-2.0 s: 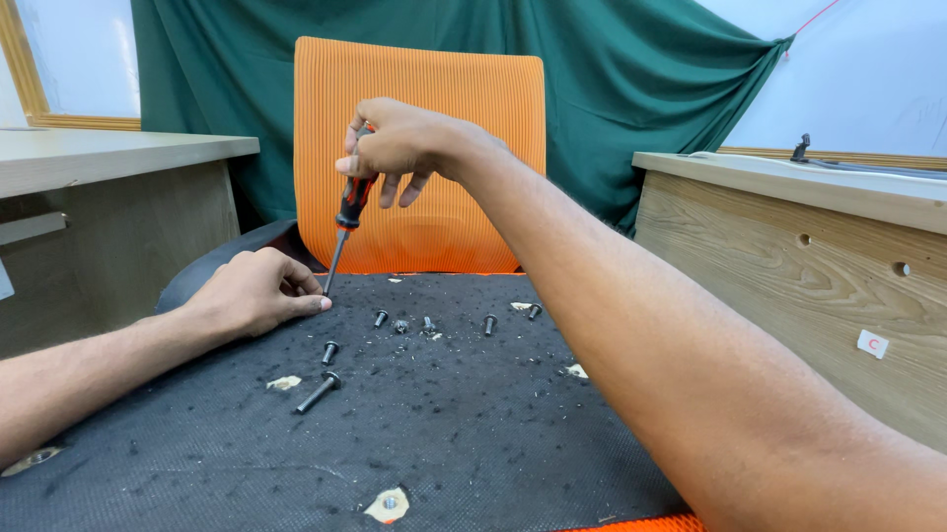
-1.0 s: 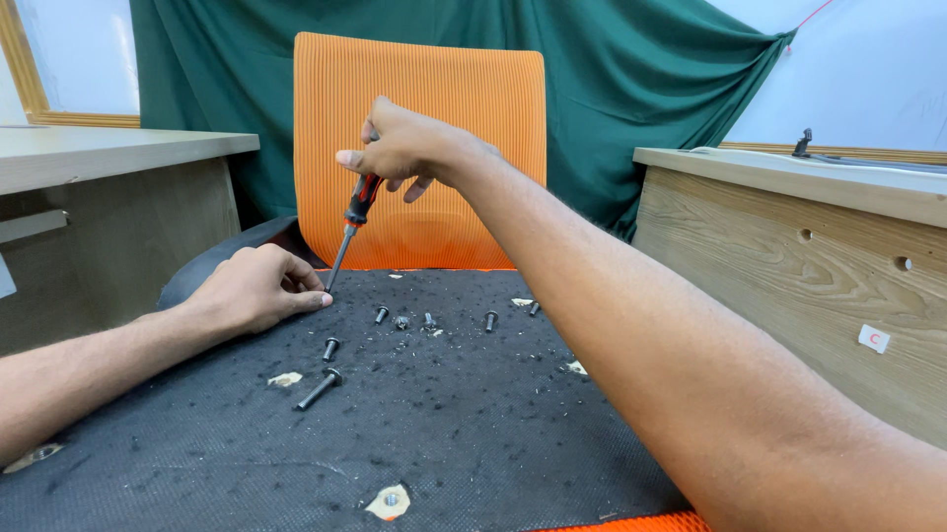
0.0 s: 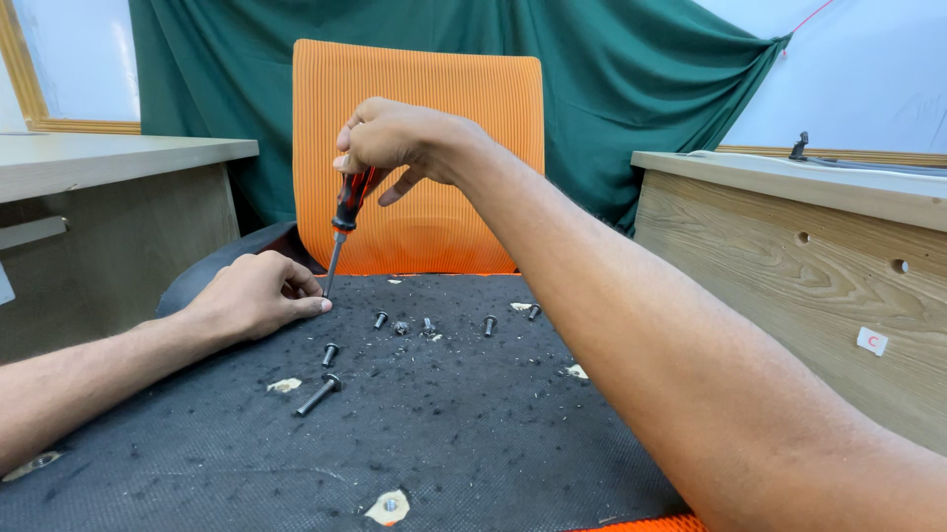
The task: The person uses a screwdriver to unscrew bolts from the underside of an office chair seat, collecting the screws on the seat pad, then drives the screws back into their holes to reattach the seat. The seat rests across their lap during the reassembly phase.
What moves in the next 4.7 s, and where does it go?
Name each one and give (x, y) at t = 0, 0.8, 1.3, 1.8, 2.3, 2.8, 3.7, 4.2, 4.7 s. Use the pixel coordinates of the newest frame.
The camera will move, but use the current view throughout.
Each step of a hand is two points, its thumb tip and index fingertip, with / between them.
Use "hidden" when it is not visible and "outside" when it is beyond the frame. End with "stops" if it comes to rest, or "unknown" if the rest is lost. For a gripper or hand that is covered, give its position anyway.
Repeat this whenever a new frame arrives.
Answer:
red and black screwdriver: (345, 217) (341, 220) (335, 215) (321, 211) (339, 217) (338, 213) (332, 215) (310, 212) (265, 216)
left hand: (326, 309)/(314, 301) (346, 282)/(321, 271) (335, 269)/(339, 269) (324, 271)/(321, 270) (339, 272)/(321, 271) (341, 267)/(326, 266) (334, 267)/(332, 276) (327, 264)/(330, 273) (294, 243)/(294, 244)
right hand: (327, 155)/(342, 154) (312, 140)/(346, 167) (315, 148)/(333, 147) (319, 161)/(338, 165) (309, 160)/(361, 175) (320, 173)/(349, 183) (305, 187)/(343, 192) (293, 194)/(338, 202) (280, 228)/(304, 246)

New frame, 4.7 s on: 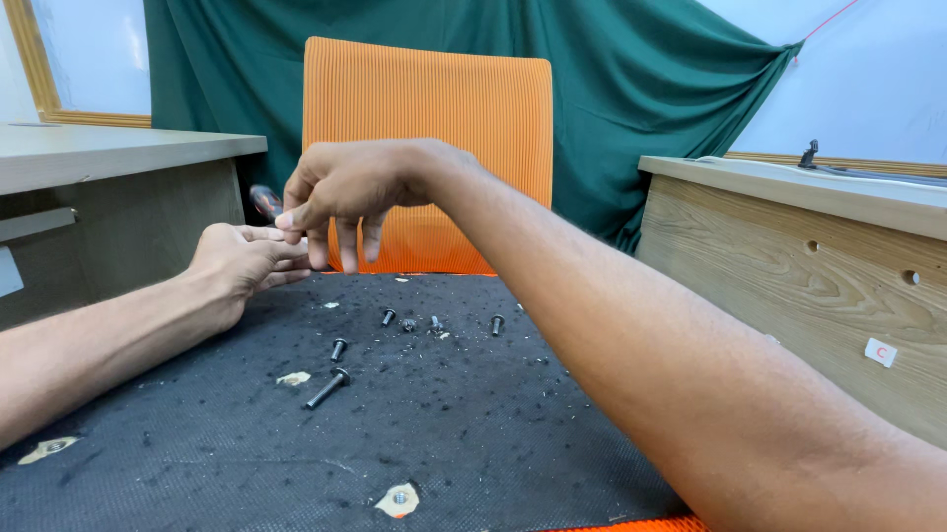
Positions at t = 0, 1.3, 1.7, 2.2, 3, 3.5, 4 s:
red and black screwdriver: (275, 211) (466, 213) (483, 225) (476, 217) (318, 178) (331, 172) (337, 125)
left hand: (302, 239)/(302, 240) (269, 253)/(280, 261) (303, 289)/(308, 285) (335, 280)/(356, 275) (228, 249)/(255, 254) (248, 256)/(263, 264) (255, 260)/(270, 266)
right hand: (290, 223)/(313, 241) (460, 198)/(457, 204) (476, 209)/(476, 221) (457, 229)/(475, 225) (287, 196)/(317, 173) (316, 190)/(333, 170) (310, 207)/(330, 201)

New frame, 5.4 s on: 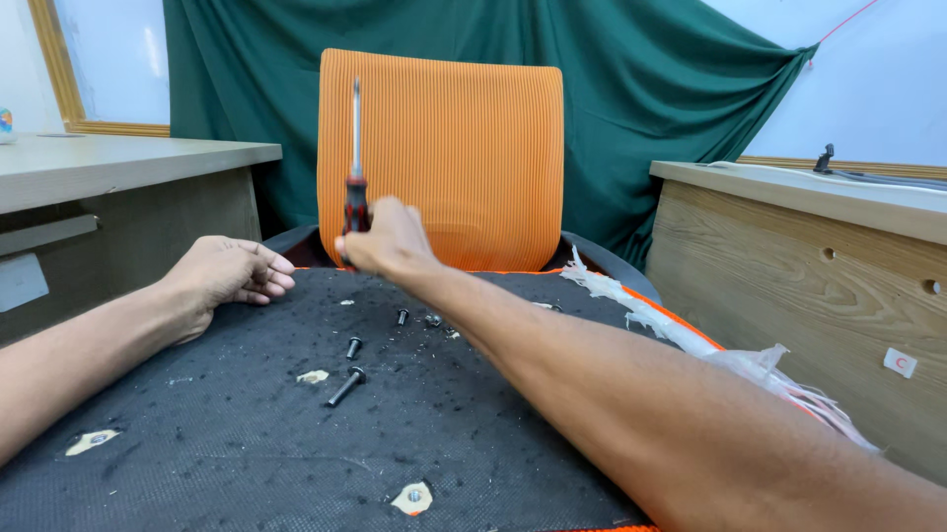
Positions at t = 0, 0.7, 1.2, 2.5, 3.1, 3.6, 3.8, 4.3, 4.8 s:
red and black screwdriver: (357, 180) (347, 157) (367, 176) (493, 216) (449, 190) (486, 179) (545, 195) (585, 223) (598, 228)
long black bolt: (346, 387) (346, 387) (346, 387) (346, 387) (347, 391) (431, 319) (483, 316) (578, 344) (587, 350)
left hand: (266, 265)/(286, 269) (268, 266)/(285, 273) (277, 274)/(296, 278) (423, 302)/(416, 304) (372, 393)/(369, 386) (447, 298)/(431, 308) (498, 305)/(484, 306) (589, 345)/(586, 339) (590, 356)/(587, 342)
right hand: (342, 243)/(365, 240) (323, 249)/(348, 241) (361, 254)/(376, 246) (470, 252)/(477, 266) (421, 234)/(434, 248) (502, 177)/(513, 203) (566, 160)/(569, 175) (573, 200)/(593, 203) (580, 245)/(587, 230)

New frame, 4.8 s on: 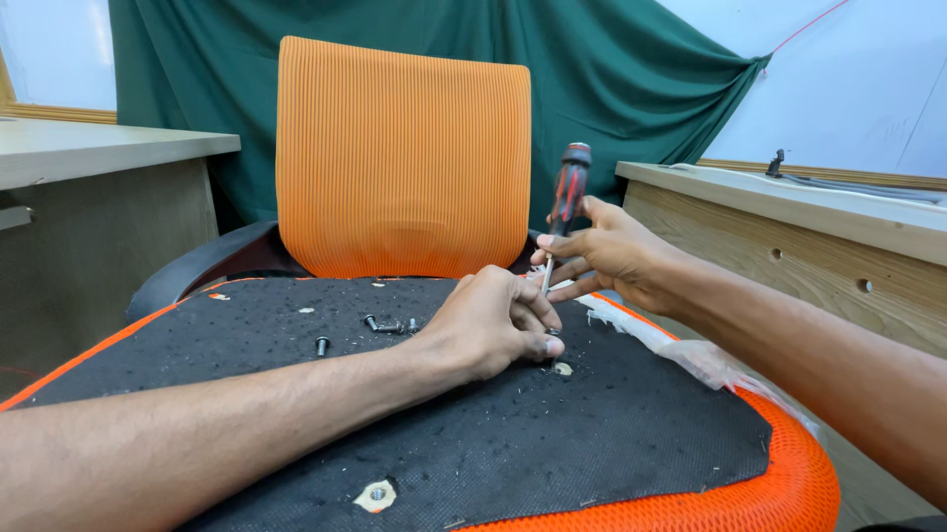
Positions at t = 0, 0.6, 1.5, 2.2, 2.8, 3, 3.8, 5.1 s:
red and black screwdriver: (561, 222) (593, 235) (685, 220) (662, 209) (597, 217) (593, 218) (580, 216) (587, 219)
left hand: (555, 349)/(551, 335) (565, 352)/(557, 341) (557, 347)/(561, 328) (564, 359)/(565, 338) (561, 368)/(551, 354) (557, 367)/(548, 361) stops
right hand: (544, 239)/(551, 224) (576, 266)/(581, 241) (641, 235)/(653, 244) (629, 228)/(641, 242) (569, 252)/(587, 242) (567, 255)/(586, 246) (547, 285)/(555, 287) (555, 292)/(554, 291)

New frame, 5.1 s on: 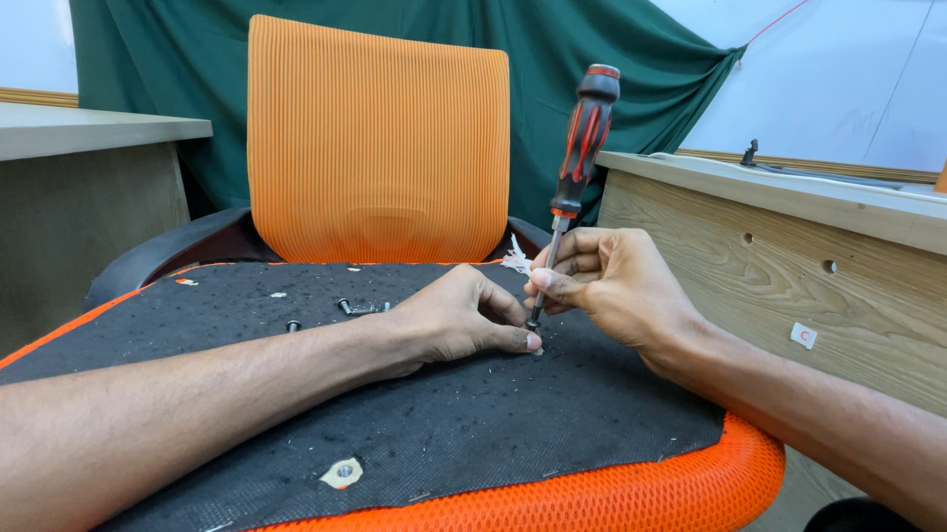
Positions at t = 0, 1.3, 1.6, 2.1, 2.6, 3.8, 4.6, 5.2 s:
right hand: (534, 273)/(533, 273) (529, 276)/(534, 274) (533, 278)/(525, 268) (540, 269)/(531, 265) (539, 268)/(535, 266) (541, 266)/(534, 265) (536, 268)/(526, 265) (552, 265)/(542, 260)

